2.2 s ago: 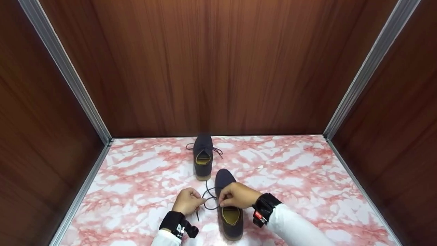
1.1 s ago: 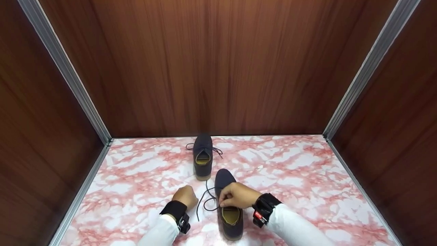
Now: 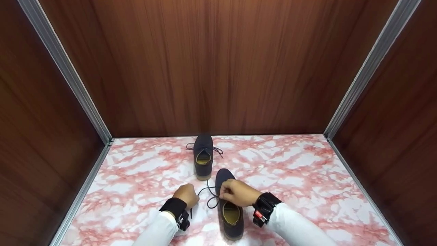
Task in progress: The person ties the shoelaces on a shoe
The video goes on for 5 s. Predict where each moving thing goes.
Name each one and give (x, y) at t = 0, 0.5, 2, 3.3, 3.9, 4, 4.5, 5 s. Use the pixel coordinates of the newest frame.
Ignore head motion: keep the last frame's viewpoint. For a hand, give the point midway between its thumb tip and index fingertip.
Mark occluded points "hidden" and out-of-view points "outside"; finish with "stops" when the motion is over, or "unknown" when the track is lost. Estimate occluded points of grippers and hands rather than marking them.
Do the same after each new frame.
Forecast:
dark shoelace: (211, 195) (211, 192) (230, 189) (233, 193) (234, 194) (233, 194) (233, 194) (235, 199)
left hand: (199, 196) (201, 190) (229, 197) (228, 186) (233, 187) stops
right hand: (225, 194) (228, 187) (239, 175) (237, 174) (236, 171) (236, 171) (236, 170) (248, 171)

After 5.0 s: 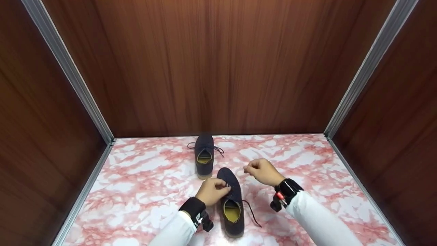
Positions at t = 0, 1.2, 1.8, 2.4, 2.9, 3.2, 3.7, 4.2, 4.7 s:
left hand: (232, 186) (231, 186) (232, 187) (232, 190) (233, 195) (226, 196) (222, 187) (229, 189) (230, 190)
right hand: (248, 169) (243, 194) (234, 187) stops

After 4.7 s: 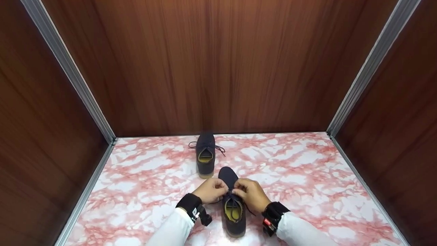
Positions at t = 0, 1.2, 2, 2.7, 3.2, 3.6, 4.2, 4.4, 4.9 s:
left hand: (231, 189) (226, 189) (222, 189) (215, 191) (222, 186) (224, 188) (220, 192) (218, 191) (214, 190)
right hand: (236, 189) (241, 197) (244, 193) (247, 194) (251, 194) (252, 190) (255, 187) (256, 188) (260, 189)

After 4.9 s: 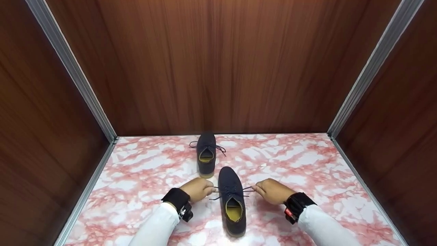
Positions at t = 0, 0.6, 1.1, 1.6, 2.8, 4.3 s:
navy shoe with yellow insole: (232, 202) (232, 202) (232, 202) (232, 202) (232, 202) (238, 157)
left hand: (214, 190) (211, 191) (212, 194) (216, 198) (236, 211) (235, 162)
right hand: (260, 189) (262, 189) (261, 192) (259, 194) (247, 214) (246, 165)

